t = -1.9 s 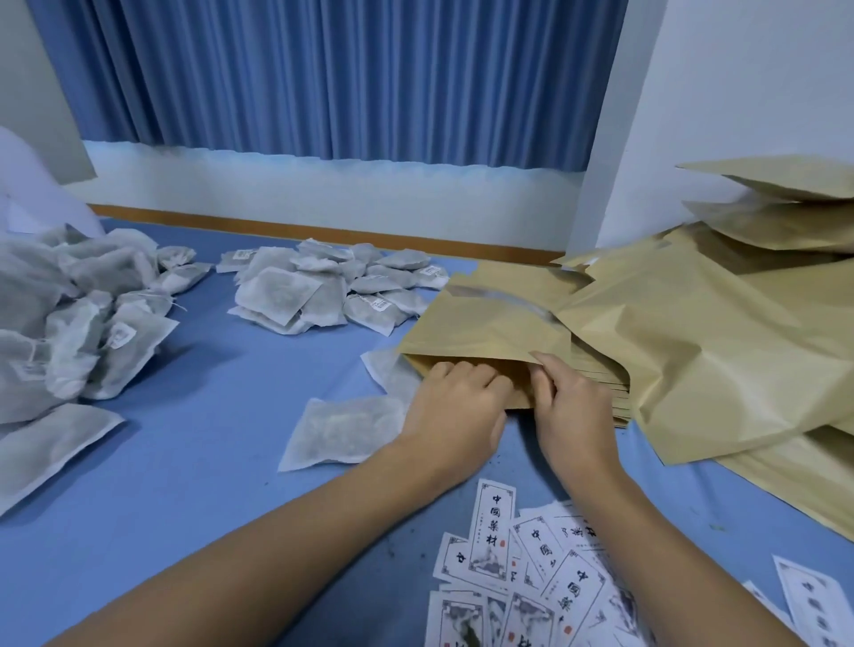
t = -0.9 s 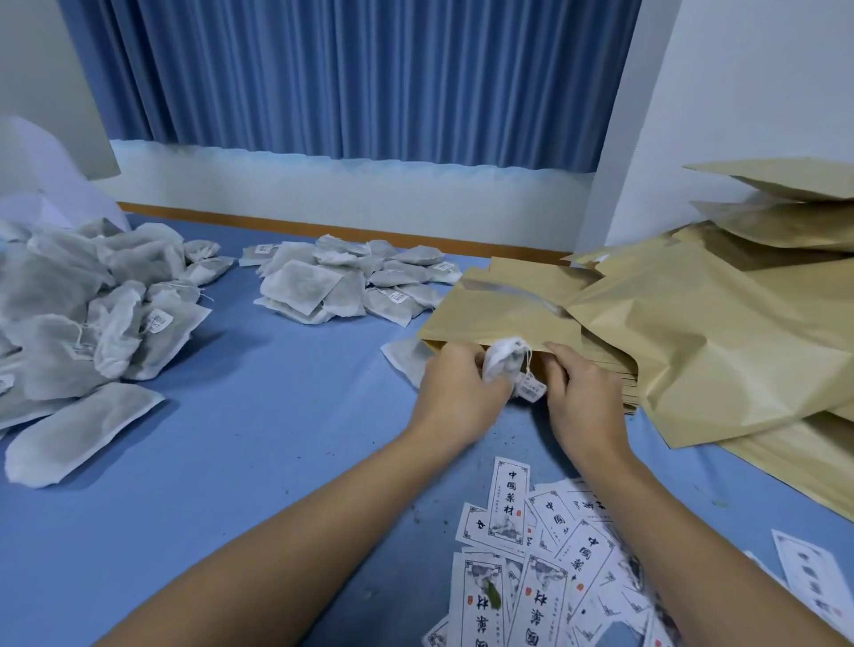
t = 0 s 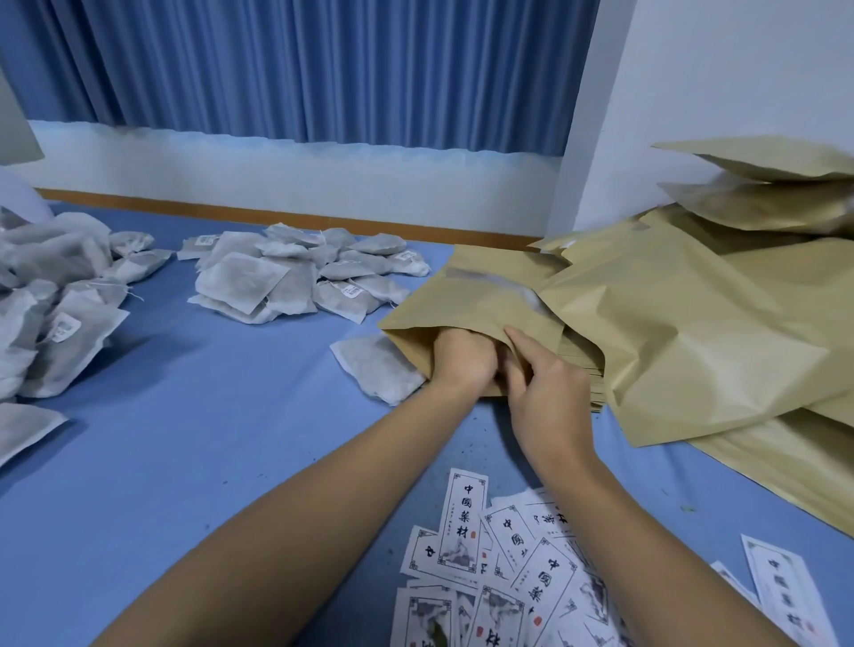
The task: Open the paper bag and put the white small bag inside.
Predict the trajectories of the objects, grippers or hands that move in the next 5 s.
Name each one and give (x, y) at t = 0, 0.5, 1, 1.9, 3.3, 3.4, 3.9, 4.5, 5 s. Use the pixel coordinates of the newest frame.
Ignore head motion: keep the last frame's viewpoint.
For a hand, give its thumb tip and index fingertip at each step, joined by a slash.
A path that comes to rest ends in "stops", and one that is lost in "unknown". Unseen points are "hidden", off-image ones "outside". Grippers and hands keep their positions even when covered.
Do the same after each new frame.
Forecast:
brown paper bag: (474, 313) (471, 323) (475, 322) (453, 324) (452, 356) (450, 356) (449, 362) (461, 361) (462, 358)
white sachet: (376, 367) (348, 359) (417, 369) hidden hidden hidden hidden hidden hidden
left hand: (478, 336)/(483, 331) (418, 390)/(407, 368) (414, 381)/(401, 366) (481, 340)/(471, 351) (506, 400)/(508, 405) (504, 400)/(503, 403) (517, 410)/(510, 423) (516, 399)/(504, 405) (511, 395)/(504, 407)
right hand: (509, 354)/(502, 334) (500, 363)/(499, 345) (501, 355)/(506, 343) (509, 371)/(485, 346) (528, 388)/(516, 405) (532, 388)/(512, 404) (528, 402)/(526, 426) (535, 392)/(536, 414) (523, 395)/(522, 411)

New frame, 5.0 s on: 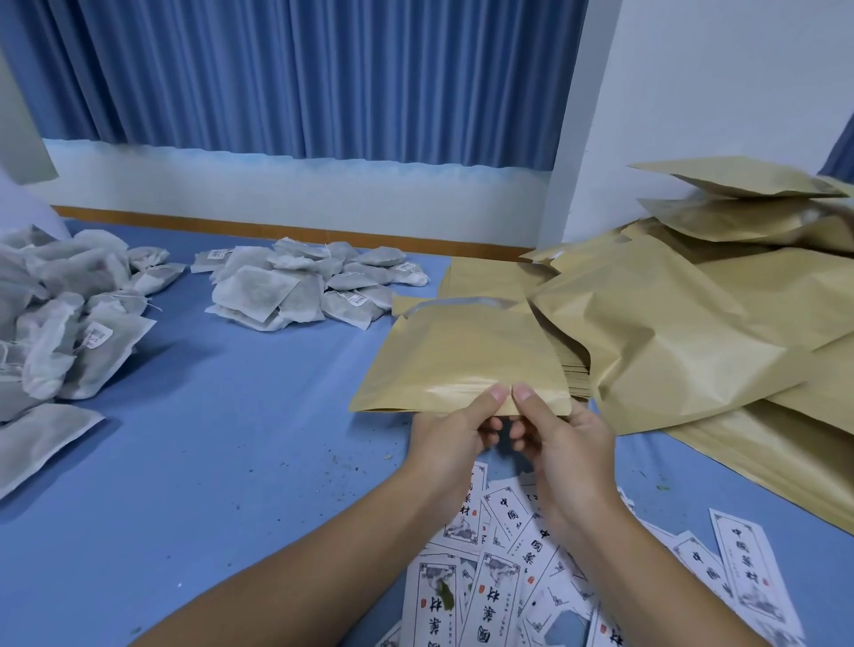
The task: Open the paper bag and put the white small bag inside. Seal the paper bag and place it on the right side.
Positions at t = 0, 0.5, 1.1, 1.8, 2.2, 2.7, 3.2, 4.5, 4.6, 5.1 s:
brown paper bag: (462, 356) (515, 352) (529, 357) (511, 358) (495, 358) (473, 359) (478, 361) outside stops
brown paper bag: (483, 277) (483, 277) (483, 277) (483, 277) (483, 277) (483, 277) (483, 277) (483, 277) (483, 277) (496, 311)
left hand: (506, 388)/(500, 399) (470, 378)/(474, 391) (497, 396)/(500, 410) (486, 389)/(476, 391) (488, 395)/(485, 394) (495, 397)/(483, 414) (433, 382)/(457, 393) (715, 251)/(720, 238) (662, 288)/(682, 285) (484, 396)/(473, 383)
right hand: (516, 388)/(515, 401) (537, 380)/(539, 381) (507, 394)/(514, 420) (512, 389)/(525, 398) (501, 390)/(516, 415) (505, 394)/(517, 417) (551, 386)/(530, 388) (773, 252)/(778, 246) (712, 277)/(717, 259) (518, 394)/(522, 390)

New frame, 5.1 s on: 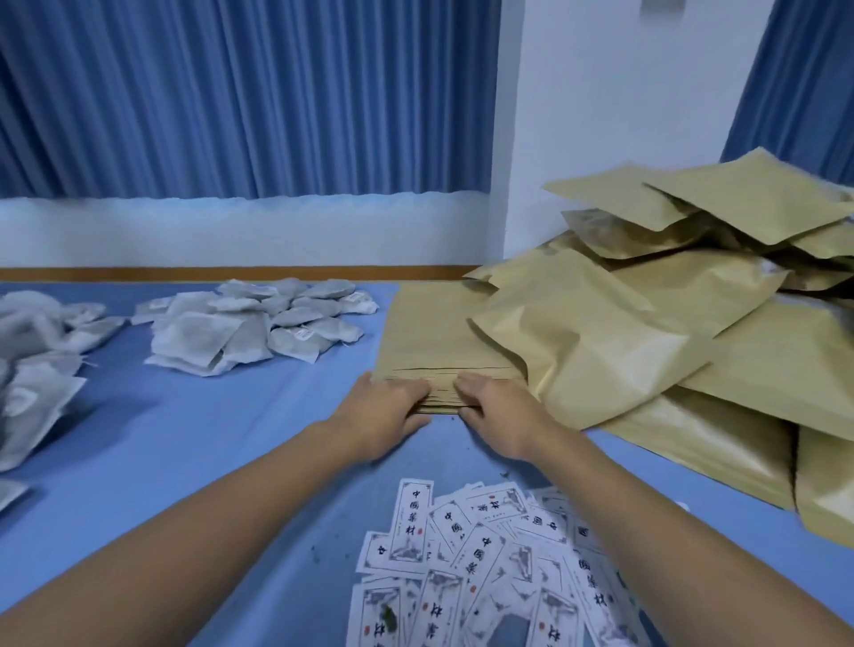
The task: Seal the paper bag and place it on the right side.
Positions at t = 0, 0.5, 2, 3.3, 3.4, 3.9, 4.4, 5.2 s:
brown paper bag: (438, 331) (433, 328) (407, 361) (404, 360) (396, 360) (393, 363) (388, 355) (397, 349)
left hand: (429, 415)/(418, 403) (420, 376)/(417, 345) (379, 394)/(393, 417) (374, 409)/(383, 434) (369, 415)/(377, 432) (370, 428)/(370, 447) (389, 437)/(394, 421) (432, 357)/(438, 371)
right hand: (462, 409)/(466, 404) (439, 383)/(445, 375) (391, 429)/(401, 423) (389, 393)/(396, 405) (387, 404)/(398, 416) (413, 404)/(419, 405) (441, 388)/(429, 394) (446, 353)/(423, 323)

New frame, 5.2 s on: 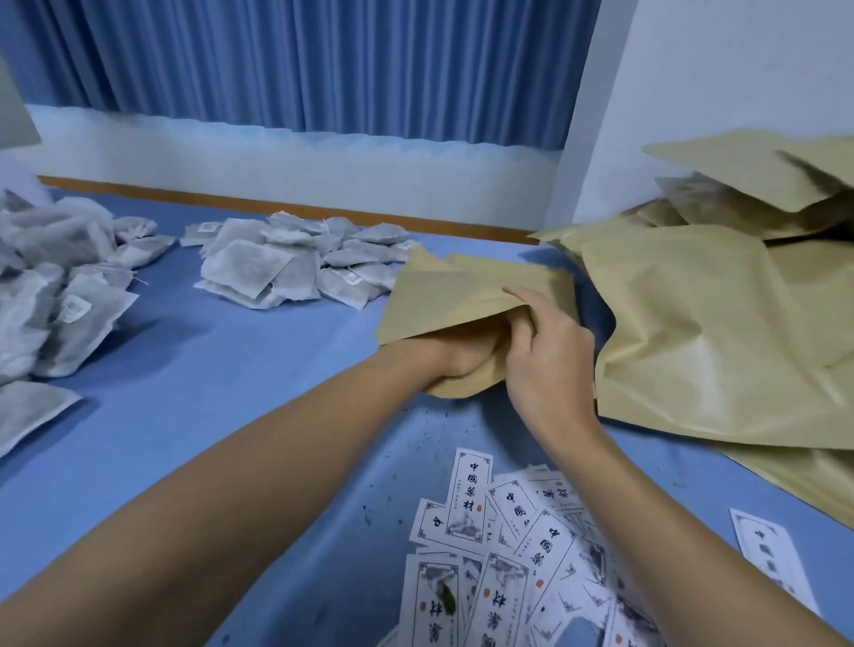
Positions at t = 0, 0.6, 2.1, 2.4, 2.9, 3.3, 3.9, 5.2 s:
brown paper bag: (460, 307) (467, 317) (447, 307) (473, 273) (463, 280) (473, 281) (485, 282) (443, 292)
white sachet: hidden hidden hidden hidden hidden (361, 285) (361, 271) (336, 337)
white sachet: hidden hidden hidden hidden hidden (398, 297) (415, 311) hidden
white sachet: (242, 267) (242, 267) (242, 267) (242, 267) (230, 272) (249, 295) (255, 334) (252, 335)
white sachet: hidden hidden hidden hidden hidden (307, 318) (280, 378) (299, 362)
left hand: (503, 321)/(507, 338) (491, 510)/(487, 446) (498, 318)/(516, 324) (419, 272)/(430, 273) (358, 259)/(320, 257) (364, 296)/(350, 290) (391, 343)/(387, 322) (481, 322)/(470, 324)
right hand: (528, 320)/(504, 282) (532, 358)/(510, 313) (519, 348)/(499, 321) (530, 299)/(522, 282) (517, 319)/(505, 303) (519, 321)/(506, 317) (526, 317)/(517, 327) (502, 345)/(488, 328)

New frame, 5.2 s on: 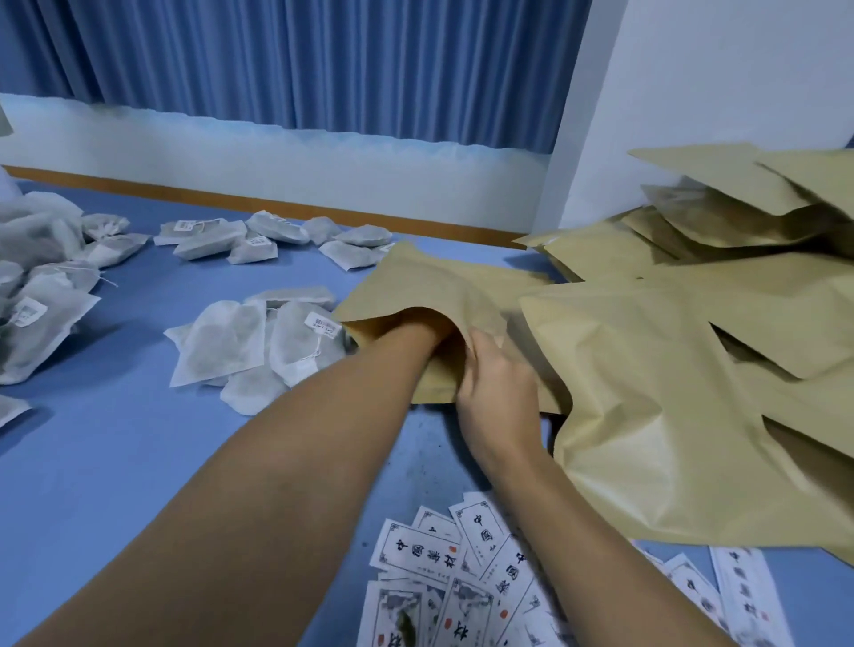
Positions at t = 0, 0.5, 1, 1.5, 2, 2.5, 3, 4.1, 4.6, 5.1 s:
brown paper bag: (420, 300) (421, 313) (452, 302) (461, 298) (438, 300) (437, 301) (430, 305) (446, 304) (455, 293) (454, 291)
white sachet: (307, 341) (307, 341) (301, 340) (415, 335) (461, 367) hidden hidden hidden hidden hidden
white sachet: hidden hidden (338, 371) (338, 371) (338, 371) (338, 371) (338, 371) (417, 365) (454, 371) (412, 324)
left hand: (462, 330)/(451, 331) (449, 381)/(458, 385) (354, 363)/(343, 321) (382, 367)/(399, 318) (428, 381)/(461, 343) unknown
right hand: (480, 355)/(466, 338) (486, 361)/(481, 330) (514, 375)/(508, 339) (515, 372)/(505, 313) (491, 360)/(488, 321) (495, 370)/(476, 318) (497, 383)/(481, 332) (509, 376)/(490, 337) (501, 362)/(495, 317) (517, 372)/(505, 324)

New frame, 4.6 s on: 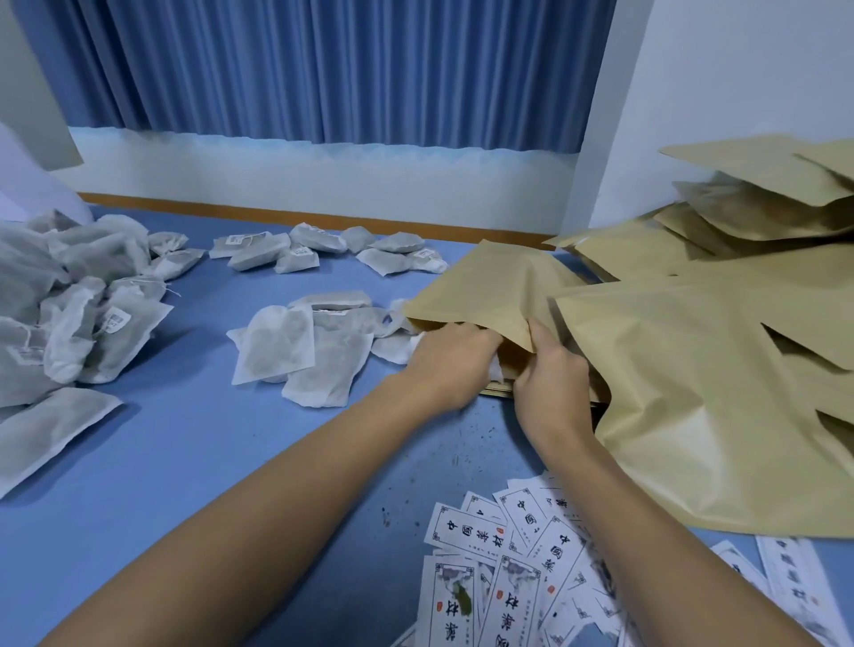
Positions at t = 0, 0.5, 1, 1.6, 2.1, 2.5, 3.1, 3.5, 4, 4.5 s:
brown paper bag: (491, 293) (490, 291) (475, 308) (482, 303) (483, 303) (482, 298) (486, 305) (490, 303) (479, 305) (483, 293)
white sachet: (492, 367) (450, 324) hidden hidden hidden hidden hidden hidden hidden hidden
white sachet: (396, 348) (396, 348) (396, 348) (409, 348) (381, 288) (463, 355) hidden hidden hidden hidden
white sachet: (398, 317) (398, 317) (398, 317) (398, 317) (398, 317) (398, 317) (398, 317) (396, 321) (395, 326) (476, 348)
left hand: (478, 357)/(486, 360) (514, 338)/(517, 324) (510, 338)/(509, 335) (416, 372)/(412, 349) (368, 306)/(366, 309) (478, 382)/(485, 377) (521, 340)/(519, 336) (407, 300)/(418, 304) (414, 338)/(403, 323) (499, 382)/(499, 356)
right hand: (537, 358)/(530, 315) (553, 367)/(539, 321) (537, 375)/(516, 342) (545, 373)/(535, 326) (550, 372)/(539, 324) (547, 369)/(536, 328) (545, 370)/(528, 337) (543, 369)/(535, 316) (545, 367)/(534, 319) (543, 356)/(529, 315)

